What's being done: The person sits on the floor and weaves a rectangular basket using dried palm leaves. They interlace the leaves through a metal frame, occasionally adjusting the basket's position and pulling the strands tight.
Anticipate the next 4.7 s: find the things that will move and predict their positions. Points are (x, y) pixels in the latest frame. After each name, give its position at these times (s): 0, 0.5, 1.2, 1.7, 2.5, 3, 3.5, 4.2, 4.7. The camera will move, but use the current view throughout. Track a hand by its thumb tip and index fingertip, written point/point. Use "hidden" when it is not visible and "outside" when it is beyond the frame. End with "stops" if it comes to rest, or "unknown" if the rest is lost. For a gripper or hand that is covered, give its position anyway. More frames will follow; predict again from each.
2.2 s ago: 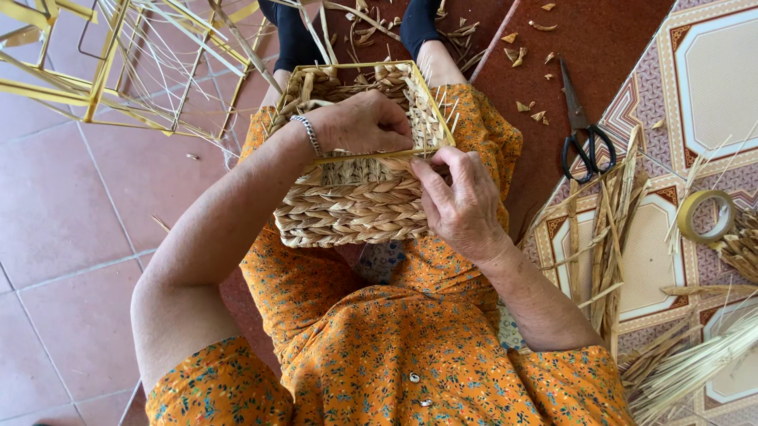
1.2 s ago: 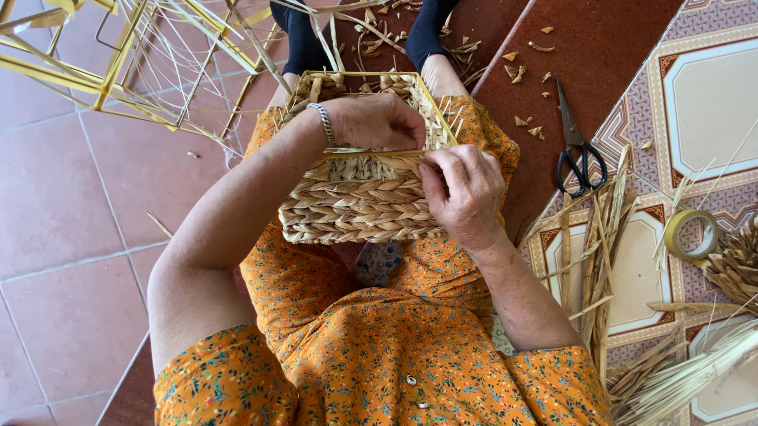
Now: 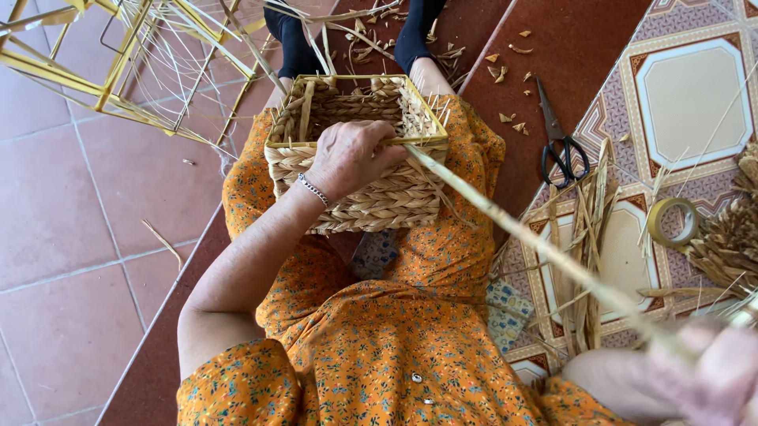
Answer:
rectangular woven basket: (358, 154) (360, 158) (360, 153) (361, 155) (353, 154) (339, 176) (355, 148) (452, 100) (525, 108)
long dried leaf strand: (551, 252) (543, 185) (500, 171) (494, 182) (473, 221) (427, 302) (422, 281) (431, 261) (441, 240)
short dried leaf strand: (441, 194) (441, 194) (427, 169) (388, 81) (375, 110) (341, 187) (388, 210) (310, 317) (352, 279)
left hand: (405, 154)/(387, 145) (406, 155)/(393, 148) (391, 170)/(402, 128) (383, 110)/(381, 116) (380, 202)/(362, 202) (344, 274)/(325, 267) (315, 260)/(304, 240) (271, 171)/(265, 102) (349, 123)/(364, 58)
right hand: (689, 331)/(671, 345) (696, 211)/(695, 230) (455, 194)/(467, 195) (427, 157)/(441, 140) (423, 235)/(447, 203) (468, 126)/(448, 117) (421, 139)/(421, 102) (506, 168)/(593, 99) (592, 168)/(701, 125)

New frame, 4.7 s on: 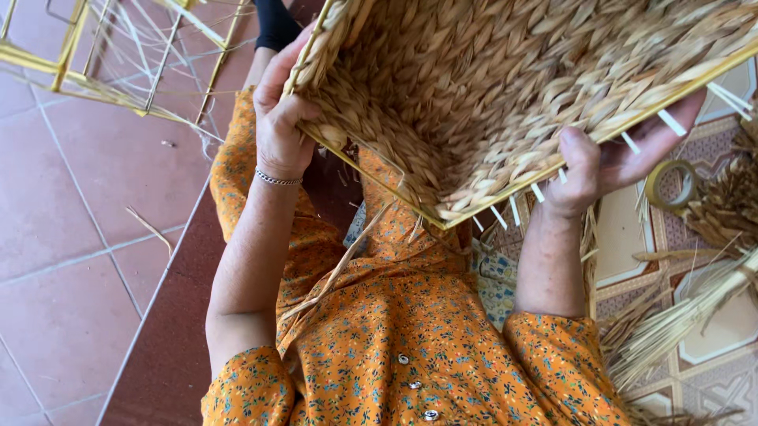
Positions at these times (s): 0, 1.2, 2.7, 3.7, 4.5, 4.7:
rectangular woven basket: (497, 77) (492, 51) (471, 32) (287, 185) (322, 183) (317, 177)
long dried leaf strand: (415, 234) (459, 209) (515, 144) (408, 158) (364, 70) (422, 128)
short dried leaf strand: (335, 272) (356, 126) hidden (257, 134) hidden hidden
black-handled scissors: hidden (573, 107) (581, 143) stops
left hand: (307, 111)/(314, 35) (376, 90)/(369, 62) (458, 40)/(451, 31) (295, 173)/(281, 173) (345, 140)/(342, 127) (362, 149)/(371, 136)
right hand: (573, 137)/(691, 80) (567, 133)/(571, 111) (491, 135)/(505, 93) (374, 170)/(370, 145) (364, 144)/(368, 138) (375, 152)/(377, 143)

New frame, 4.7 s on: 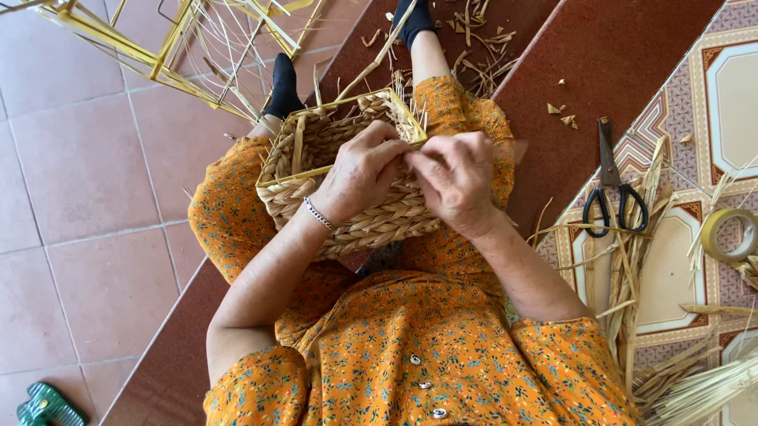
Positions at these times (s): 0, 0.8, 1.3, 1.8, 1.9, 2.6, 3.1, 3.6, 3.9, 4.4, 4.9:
rectangular woven basket: (349, 178) (349, 184) (351, 185) (358, 209) (358, 210) (356, 226) (348, 189) (349, 182) (354, 188) (350, 189) (357, 195)
long dried leaf strand: (456, 144) (461, 176) (495, 187) (430, 193) (431, 194) (448, 227) (446, 214) (442, 208) (457, 207) (378, 126) (346, 98)
left hand: (396, 158)/(406, 146) (399, 150)/(395, 138) (399, 155)/(399, 151) (397, 154)/(399, 149) (396, 154)/(399, 151) (410, 158)/(426, 156) (404, 158)/(418, 147) (410, 161)/(427, 152) (411, 166)/(426, 159) (342, 102)/(319, 81) (309, 22)/(316, 14)
right hand: (408, 163)/(411, 155) (452, 184)/(471, 172) (558, 177)/(572, 167) (411, 181)/(410, 166) (413, 183)/(409, 166) (429, 197)/(427, 188) (420, 181)/(422, 169) (417, 181)/(421, 155) (420, 183)/(428, 157) (442, 185)/(439, 167) (449, 170)/(440, 155)

